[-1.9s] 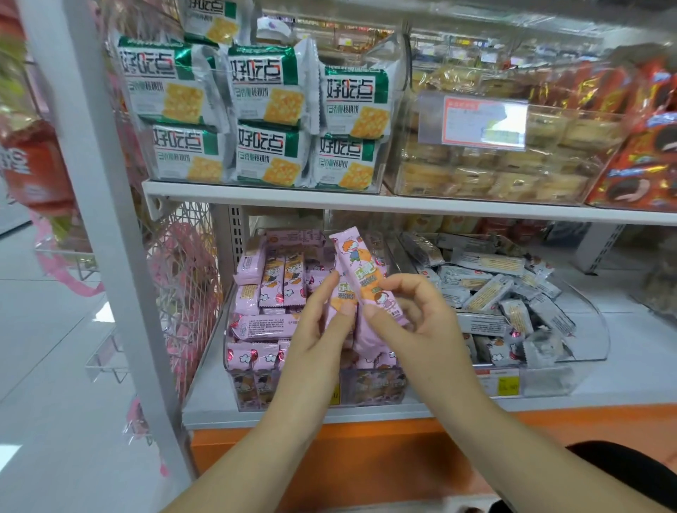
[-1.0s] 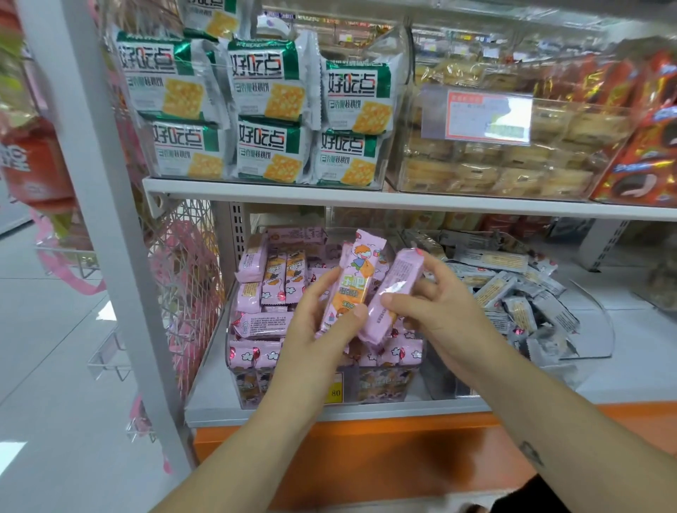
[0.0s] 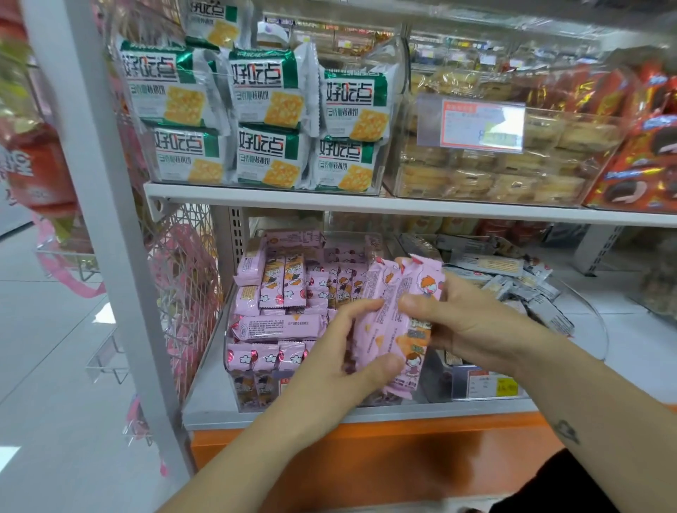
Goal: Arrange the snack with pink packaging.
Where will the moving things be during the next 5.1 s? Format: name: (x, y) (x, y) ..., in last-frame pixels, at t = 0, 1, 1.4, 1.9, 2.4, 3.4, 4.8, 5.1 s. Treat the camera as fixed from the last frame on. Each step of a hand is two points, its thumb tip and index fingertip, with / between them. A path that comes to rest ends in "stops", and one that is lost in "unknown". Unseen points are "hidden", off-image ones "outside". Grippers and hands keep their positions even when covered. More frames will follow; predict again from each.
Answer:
bunch of pink snack packs: (396, 323) (396, 296) (359, 279) (334, 287) (328, 293) (326, 287) hidden hidden
pair of pink snack packs: (284, 281) (284, 281) (284, 281) (284, 281) (284, 281) (284, 281) (297, 287) (287, 277)
left hand: (411, 359)/(392, 301) (372, 358)/(357, 260) (291, 299)/(293, 273) (286, 299)/(288, 279) (286, 300)/(288, 280) (258, 290)/(262, 273) (291, 299)/(292, 266) (284, 288)/(281, 260)
right hand: (391, 309)/(375, 285) (384, 317)/(384, 251) (356, 308)/(349, 241) (333, 309)/(315, 262) (333, 312)/(323, 276) (330, 292)/(325, 258) (341, 279)/(339, 252) (375, 287)/(356, 252)

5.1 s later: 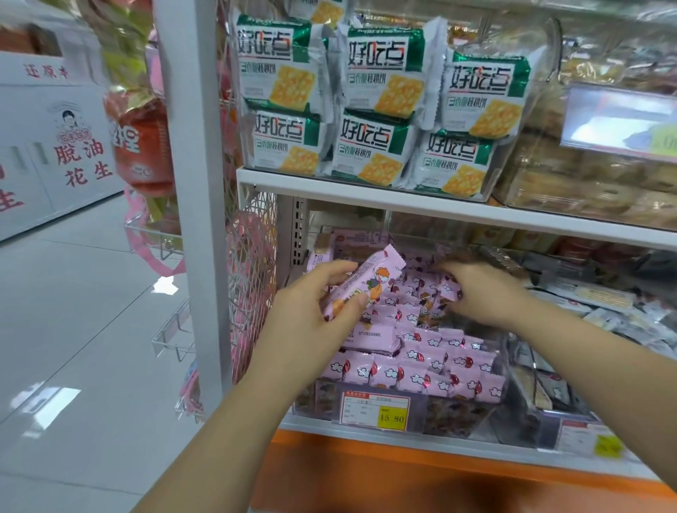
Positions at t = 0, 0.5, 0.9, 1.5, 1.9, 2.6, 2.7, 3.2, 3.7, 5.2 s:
pair of pink snack packs: (364, 282) (355, 274) (382, 278) (378, 275) (313, 250) (304, 256) (327, 262) (341, 272) (358, 274) (479, 269)
pink snack pack: hidden (448, 260) (476, 283) (404, 301) (331, 257) (323, 262) (347, 267) (358, 281) (373, 274) (478, 287)
pink snack pack: (366, 337) (366, 337) (366, 337) (366, 337) (366, 337) (403, 323) (425, 329) (449, 269) (400, 303) (477, 313)
left hand: (364, 295)/(362, 263) (355, 289)/(359, 255) (382, 300)/(392, 253) (430, 342)/(386, 270) (346, 285)/(313, 246) (331, 281)/(301, 242) (352, 294)/(325, 248) (362, 283)/(330, 244) (378, 289)/(355, 249) (379, 310)/(381, 278)
right hand: (448, 302)/(429, 261) (472, 278)/(457, 260) (480, 277)/(489, 250) (398, 247)/(417, 263) (370, 256)/(374, 239) (422, 327)/(404, 308) (443, 331)/(418, 320) (478, 274)/(479, 267) (391, 298)/(407, 239) (468, 327)/(477, 261)

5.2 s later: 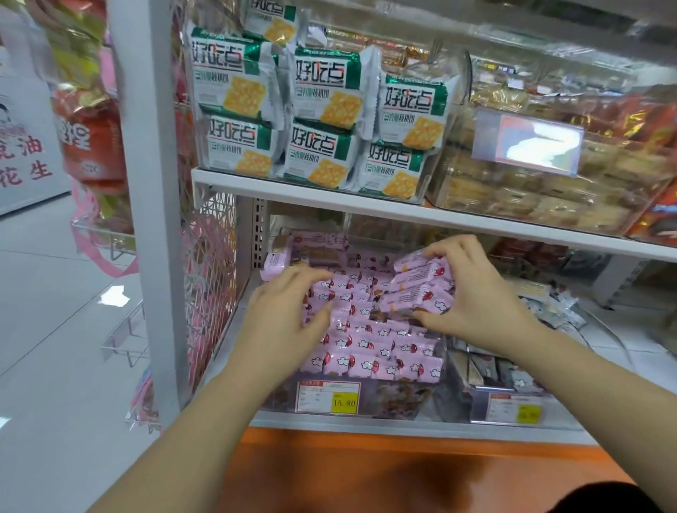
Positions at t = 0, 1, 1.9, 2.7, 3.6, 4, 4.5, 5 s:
pair of pink snack packs: (421, 264) (369, 292) hidden hidden hidden hidden hidden hidden
pink snack pack: (420, 280) (370, 302) hidden hidden hidden hidden hidden hidden
pink snack pack: (416, 301) (369, 310) hidden hidden hidden hidden hidden hidden
pink snack pack: (276, 260) (276, 260) (273, 255) (297, 256) (235, 243) (229, 240) (262, 263) (306, 304)
pink snack pack: hidden hidden (295, 280) (292, 296) (297, 289) (320, 269) (358, 292) (323, 366)
left hand: (330, 302)/(333, 273) (309, 291)/(317, 266) (278, 293)/(275, 254) (292, 284)/(296, 240) (250, 248)/(229, 222) (246, 245)/(223, 217) (277, 245)/(266, 238) (331, 295)/(331, 274)
right hand: (408, 315)/(416, 256) (372, 324)/(359, 293) (294, 301)/(283, 242) (318, 262)/(309, 246) (285, 308)/(279, 271) (316, 274)/(322, 269) (380, 289)/(366, 243) (350, 331)/(340, 307)

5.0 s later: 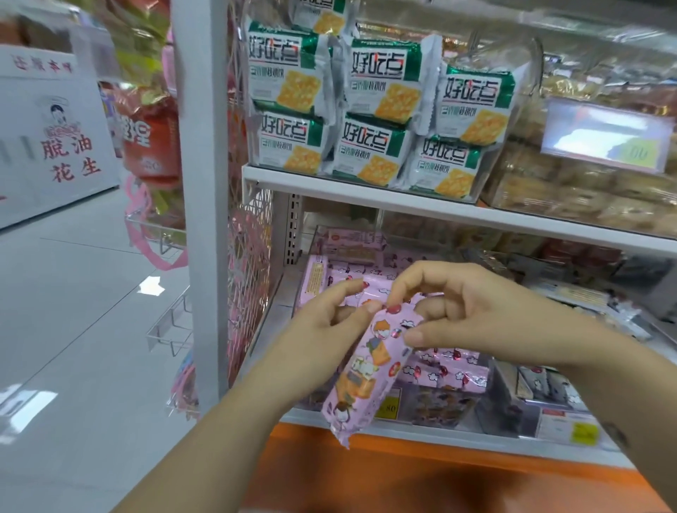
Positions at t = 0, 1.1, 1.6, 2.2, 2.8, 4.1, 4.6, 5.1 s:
pink snack pack: (360, 307) (266, 255) (317, 273) (513, 336) (475, 253) (434, 281) hidden hidden
pink snack pack: (370, 370) (287, 257) (330, 274) (491, 342) (465, 260) (427, 286) hidden hidden
pink snack pack: (314, 280) (312, 288) (404, 298) (567, 363) (536, 275) (462, 300) (445, 309) (449, 305)
pink snack pack: (352, 255) (352, 255) (352, 255) (352, 255) (352, 255) (352, 255) (352, 255) (371, 253)
left hand: (379, 297)/(378, 275) (304, 260)/(256, 208) (351, 277)/(314, 210) (506, 311)/(511, 263) (472, 263)/(464, 241) (429, 302)/(440, 275) (439, 315)/(434, 301) (394, 261)/(392, 243)
right hand: (403, 337)/(393, 311) (302, 310)/(299, 273) (402, 291)/(397, 266) (541, 347)/(512, 307) (507, 285)/(522, 255) (440, 305)/(447, 288) (459, 299)/(446, 282) (467, 293)/(456, 276)

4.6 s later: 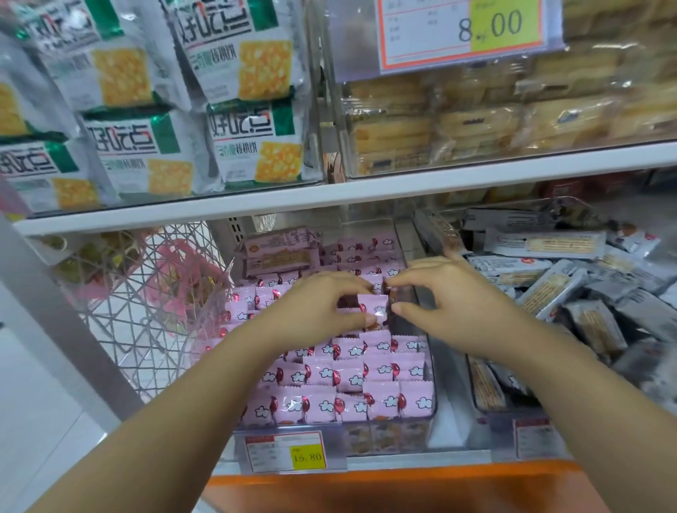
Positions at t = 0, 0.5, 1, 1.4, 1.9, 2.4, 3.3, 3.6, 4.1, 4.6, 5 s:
pink snack pack: (282, 260) (297, 256) (290, 254) (349, 281) (386, 277) (357, 257) (390, 282) (395, 292) hidden hidden hidden
pink snack pack: (279, 242) (279, 242) (279, 242) (279, 242) (279, 242) (279, 242) (279, 242) (299, 243) (323, 239) (389, 259) (341, 256)
left hand: (378, 316)/(378, 295) (318, 261)/(315, 238) (289, 269)/(284, 230) (336, 298)/(342, 268) (362, 301)/(361, 266) (339, 249)/(324, 241) (387, 283)/(389, 282) (342, 250)/(353, 236) (331, 250)/(342, 233) (370, 255)/(368, 234) (344, 251)/(332, 231)
right hand: (388, 294)/(375, 274) (394, 285)/(384, 264) (392, 286)/(378, 266) (381, 287)/(376, 241) (410, 250)/(408, 261) (411, 278)/(407, 257) (409, 297)/(397, 280) (408, 297)/(399, 274) (408, 294)/(396, 267) (411, 293)/(417, 255) (403, 296)/(404, 237)

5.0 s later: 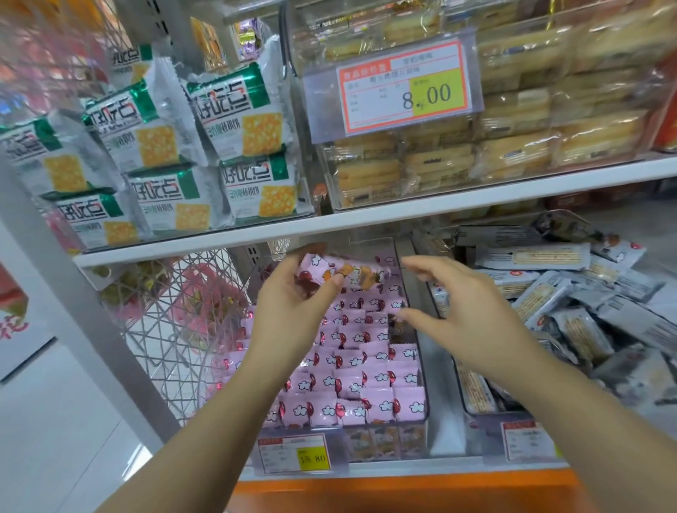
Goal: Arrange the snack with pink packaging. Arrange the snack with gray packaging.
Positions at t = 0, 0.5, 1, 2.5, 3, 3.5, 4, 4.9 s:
pink snack pack: (343, 274) (386, 289) (387, 304) hidden hidden hidden hidden hidden
pink snack pack: (293, 269) (293, 269) (293, 269) (386, 294) (366, 276) (389, 308) (398, 332) hidden
left hand: (340, 270)/(330, 253) (391, 284)/(383, 256) (391, 310)/(393, 300) (381, 305)/(396, 268) (334, 275)/(330, 253) (397, 316)/(398, 299) (394, 328)/(396, 337) (418, 324)/(430, 279)
right hand: (394, 308)/(393, 255) (394, 325)/(388, 309) (395, 327)/(391, 313) (385, 315)/(387, 270) (394, 307)/(399, 286) (393, 320)/(390, 274) (424, 318)/(413, 280) (575, 394)/(551, 318)

